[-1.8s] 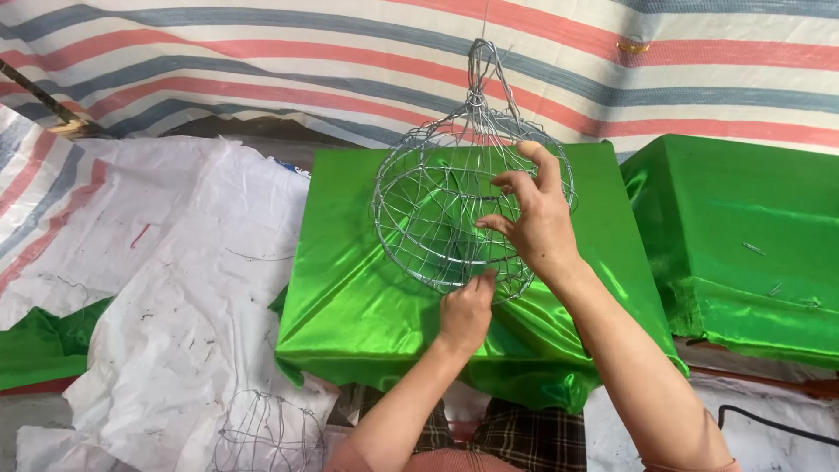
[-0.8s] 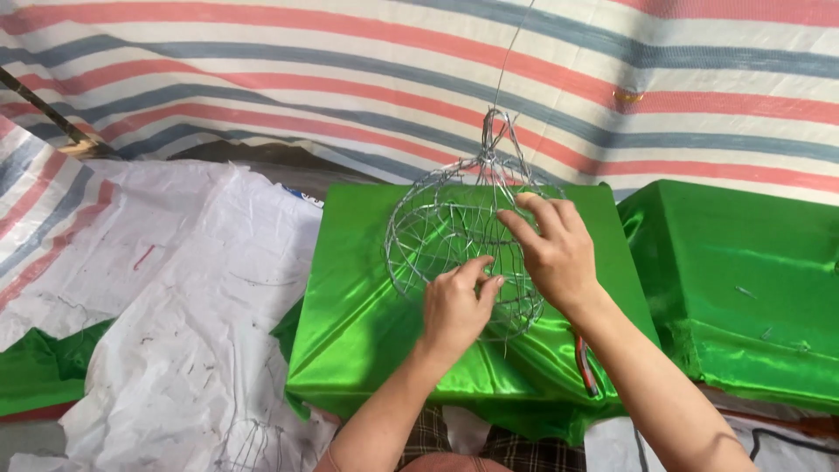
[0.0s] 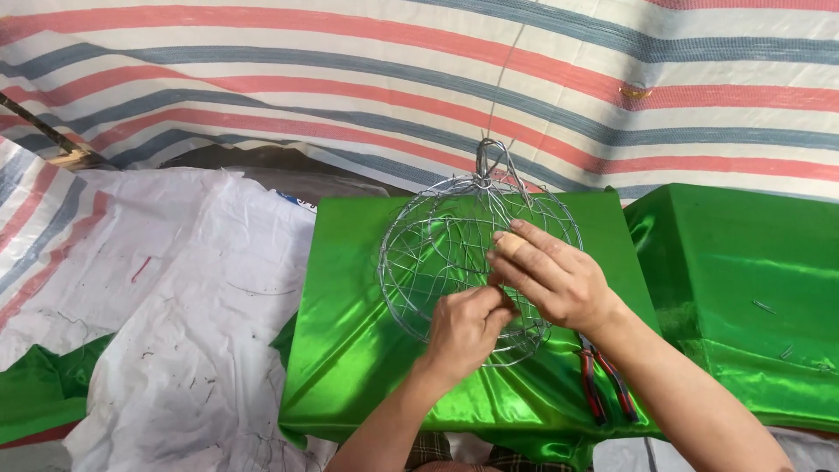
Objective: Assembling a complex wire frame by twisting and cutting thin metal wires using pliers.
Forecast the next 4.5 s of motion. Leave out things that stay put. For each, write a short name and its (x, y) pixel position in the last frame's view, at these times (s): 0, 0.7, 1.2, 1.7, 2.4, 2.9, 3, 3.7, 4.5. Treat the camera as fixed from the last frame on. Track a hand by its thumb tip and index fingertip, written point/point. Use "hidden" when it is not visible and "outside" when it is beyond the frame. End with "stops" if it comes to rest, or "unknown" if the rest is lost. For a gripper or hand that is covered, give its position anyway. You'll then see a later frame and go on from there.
left hand: (511, 309)/(507, 315) (508, 307)/(494, 302) (512, 295)/(494, 268) (505, 291)/(495, 262) (514, 310)/(497, 256) (511, 312)/(494, 258) (509, 311)/(495, 261) (512, 302)/(498, 261) (508, 307)/(501, 259)
right hand: (493, 270)/(486, 260) (498, 256)/(508, 259) (520, 264)/(508, 244) (515, 284)/(517, 263) (536, 306)/(538, 281) (510, 363)/(523, 308) (498, 368)/(520, 295) (517, 334)/(500, 304) (535, 337)/(535, 316)

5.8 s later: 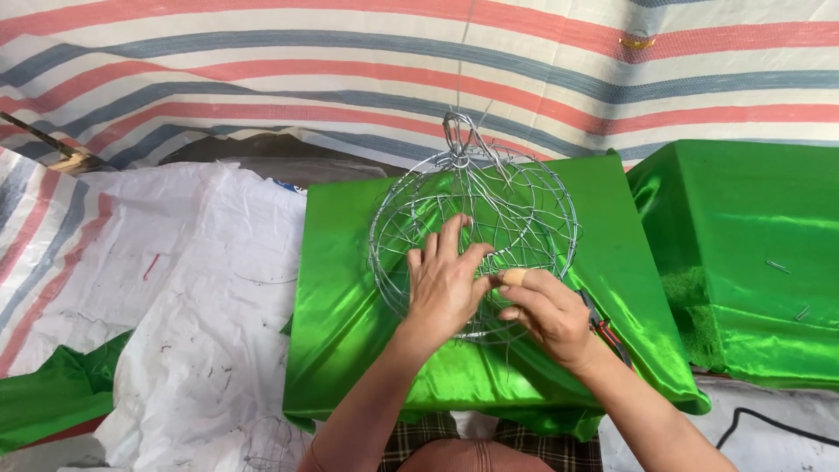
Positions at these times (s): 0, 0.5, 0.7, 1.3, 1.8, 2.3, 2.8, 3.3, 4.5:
red and black pliers: (599, 326) (599, 326) (599, 326) (599, 326) (599, 326) (599, 326) (599, 326) (595, 333) (569, 329)
left hand: (492, 277)/(486, 254) (503, 284)/(486, 269) (502, 277)/(491, 259) (492, 267)/(482, 273) (502, 272)/(492, 269) (513, 249)/(475, 214) (488, 216)/(467, 217) (474, 214)/(452, 203) (464, 228)/(456, 228)
right hand: (496, 307)/(497, 289) (465, 238)/(478, 247) (471, 247)/(480, 248) (488, 263)/(502, 275) (499, 234)/(506, 235) (515, 256)/(526, 230) (539, 279)/(550, 256) (582, 356)/(596, 353) (581, 376)/(577, 366)

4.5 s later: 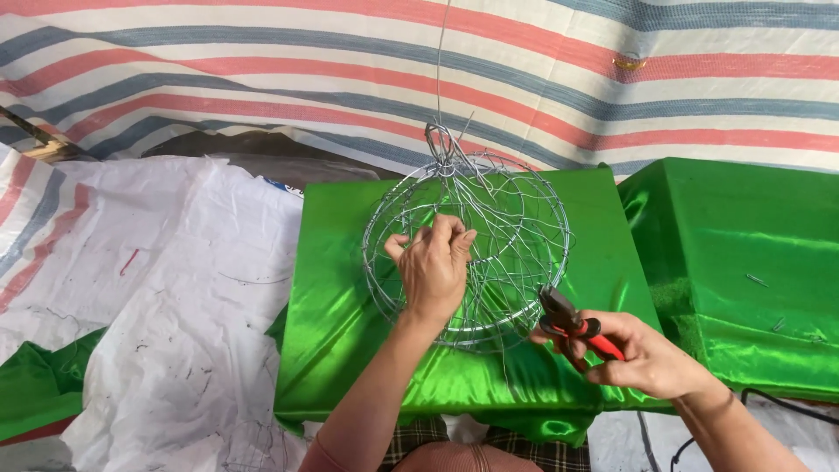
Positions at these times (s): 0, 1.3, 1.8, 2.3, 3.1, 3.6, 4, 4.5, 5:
red and black pliers: (577, 330) (537, 263) (533, 278) (535, 272) (525, 293) (527, 286) (517, 287) (532, 287) (586, 331)
left hand: (473, 230)/(464, 230) (487, 238)/(483, 237) (489, 238)/(484, 235) (483, 235)/(483, 224) (480, 222)/(477, 229) (479, 217)/(474, 221) (464, 212)/(473, 215) (471, 218)/(473, 197) (489, 257)/(471, 215)
right hand: (585, 378)/(582, 368) (586, 284)/(548, 267) (566, 308)/(547, 284) (555, 303)/(545, 287) (538, 337)/(534, 312) (537, 329)/(537, 309) (544, 312)/(550, 308) (545, 326)/(552, 304) (574, 355)/(593, 344)

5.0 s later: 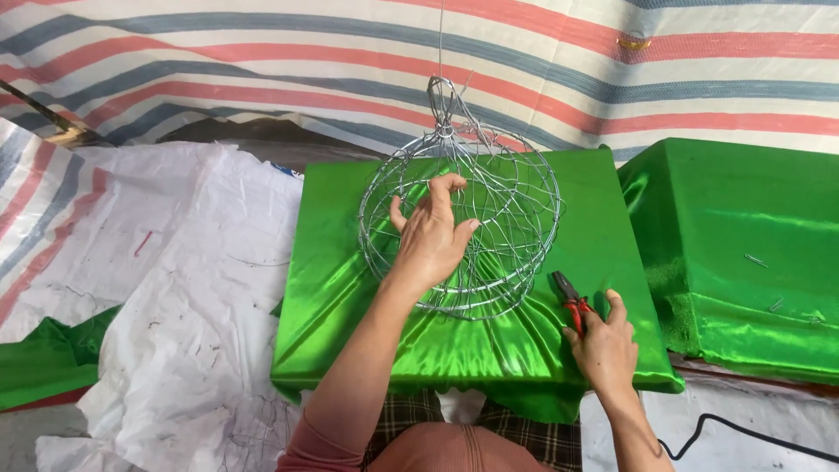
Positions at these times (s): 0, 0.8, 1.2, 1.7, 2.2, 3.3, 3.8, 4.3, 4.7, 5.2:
red and black pliers: (578, 309) (579, 321) (579, 321) (579, 321) (579, 321) (579, 321) (579, 321) (579, 321) (583, 321) (599, 327)
left hand: (476, 229)/(458, 186) (464, 271)/(460, 239) (467, 272)/(469, 241) (482, 274)/(481, 272) (487, 344)/(494, 319) (493, 296)/(511, 307) (506, 315)/(498, 300) (487, 312)/(490, 287) (506, 328)/(502, 290) (498, 337)/(489, 298)
right hand: (566, 333)/(586, 323) (470, 293)/(503, 260) (486, 282)/(498, 268) (522, 301)/(529, 283) (512, 328)/(511, 311) (484, 283)/(512, 298) (485, 281)/(503, 307) (564, 325)/(585, 318) (582, 350)/(595, 352) (593, 361)/(603, 360)

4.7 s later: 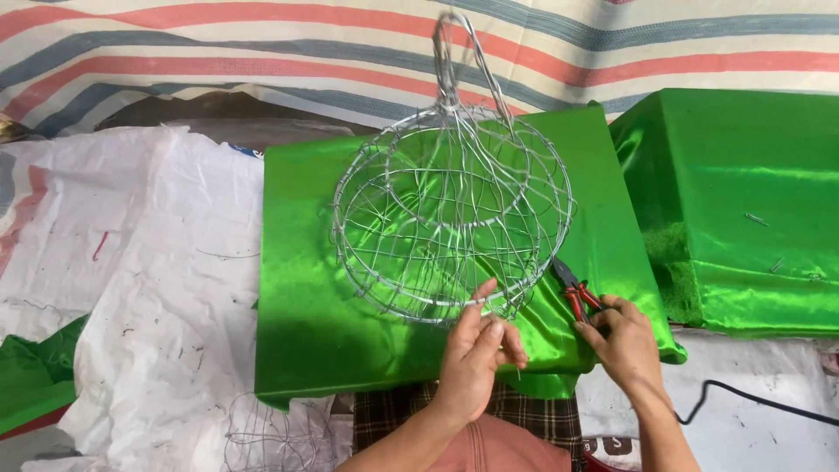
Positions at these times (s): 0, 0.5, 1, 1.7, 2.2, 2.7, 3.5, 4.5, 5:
red and black pliers: (578, 296) (594, 302) (492, 407) (545, 390) (477, 386) (477, 380) (482, 374) stops
left hand: (502, 327)/(494, 283) (493, 334)/(480, 290) (494, 333)/(489, 303) (484, 348)/(481, 308) (445, 373)/(475, 355) (464, 374)/(471, 343) (470, 364)/(469, 324) (452, 352)/(435, 290) (466, 350)/(442, 294)
right hand: (579, 327)/(592, 327) (590, 338)/(599, 335) (581, 460)/(499, 426) (566, 416)/(521, 407) (542, 459)/(477, 416) outside/(468, 406) (521, 434)/(481, 410) (539, 462)/(476, 415) (535, 455)/(469, 413)

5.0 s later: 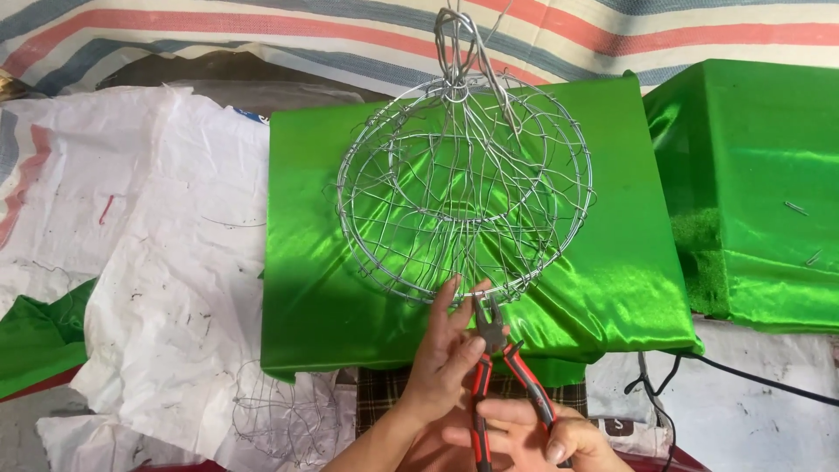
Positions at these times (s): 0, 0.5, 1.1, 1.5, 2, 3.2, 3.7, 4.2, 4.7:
red and black pliers: (501, 362) (502, 360) (506, 360) (508, 359) (510, 361) (526, 347) (524, 339) stops
left hand: (481, 340)/(457, 279) (480, 340)/(465, 285) (498, 353)/(471, 285) (497, 351)/(473, 289) (503, 354)/(474, 289) (485, 327)/(457, 279) (480, 329)/(456, 281) (475, 328)/(459, 277) (471, 319)/(442, 295)
right hand: (552, 454)/(483, 407) (560, 457)/(480, 402) (568, 456)/(476, 400) (553, 426)/(472, 395) (537, 421)/(494, 396) (549, 410)/(509, 384) (576, 395)/(523, 385) (583, 387)/(520, 375) (560, 403)/(512, 353)

